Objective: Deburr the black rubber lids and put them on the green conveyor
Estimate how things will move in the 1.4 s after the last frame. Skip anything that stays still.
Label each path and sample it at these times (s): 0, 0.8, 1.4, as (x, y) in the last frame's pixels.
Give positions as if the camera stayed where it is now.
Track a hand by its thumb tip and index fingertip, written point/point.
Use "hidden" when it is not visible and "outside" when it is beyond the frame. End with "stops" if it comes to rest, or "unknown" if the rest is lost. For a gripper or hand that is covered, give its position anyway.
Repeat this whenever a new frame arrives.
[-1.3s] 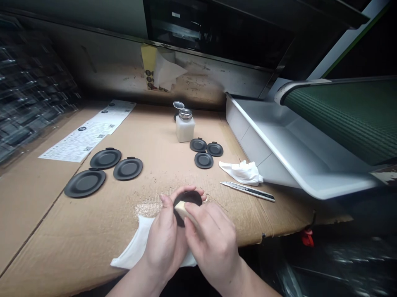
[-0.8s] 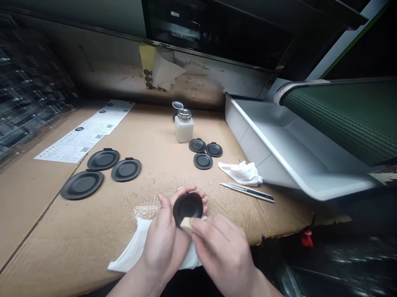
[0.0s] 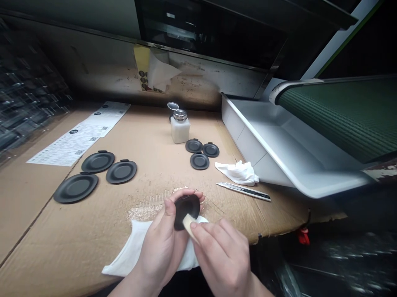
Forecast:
beige semicircular sponge pad: (190, 226) (221, 187) hidden
right hand: (199, 232)/(192, 223) (231, 194)/(223, 187) (187, 185)/(187, 190)

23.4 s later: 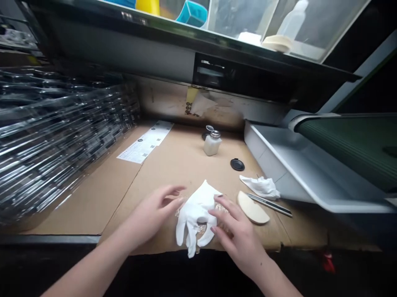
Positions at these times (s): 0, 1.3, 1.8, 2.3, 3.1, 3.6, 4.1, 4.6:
black rubber lid: hidden outside outside (342, 165) (214, 193) (210, 193) stops
beige semicircular sponge pad: (252, 210) (252, 210) (252, 210) (252, 210) (253, 194) (216, 190) (218, 202) (219, 213)
white cotton glove: (197, 214) (203, 198) (184, 205) stops
right hand: (215, 225)/(208, 213) (220, 192)/(214, 184) outside (305, 181)/(310, 145) (252, 199)/(246, 188) (225, 192)/(218, 187) (223, 205)/(216, 199) (229, 214)/(221, 209)

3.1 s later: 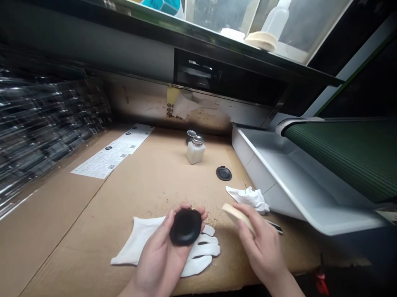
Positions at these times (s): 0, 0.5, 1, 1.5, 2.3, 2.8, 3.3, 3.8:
beige semicircular sponge pad: (238, 217) (193, 213) (195, 230) (195, 248) (180, 243) (180, 247) (182, 234) (194, 216)
left hand: (178, 212)/(187, 207) (174, 212)/(186, 206) (175, 212)/(188, 208) (175, 212)/(188, 208) (174, 212)/(189, 209) (169, 211)/(190, 209) (171, 212)/(190, 211) (173, 211)/(191, 209)
right hand: (237, 224)/(230, 209) (206, 215)/(196, 210) (202, 234)/(192, 227) (208, 247)/(198, 242) (193, 244)/(183, 241) (192, 247)/(184, 243) (191, 240)/(184, 228) (202, 226)/(195, 217)

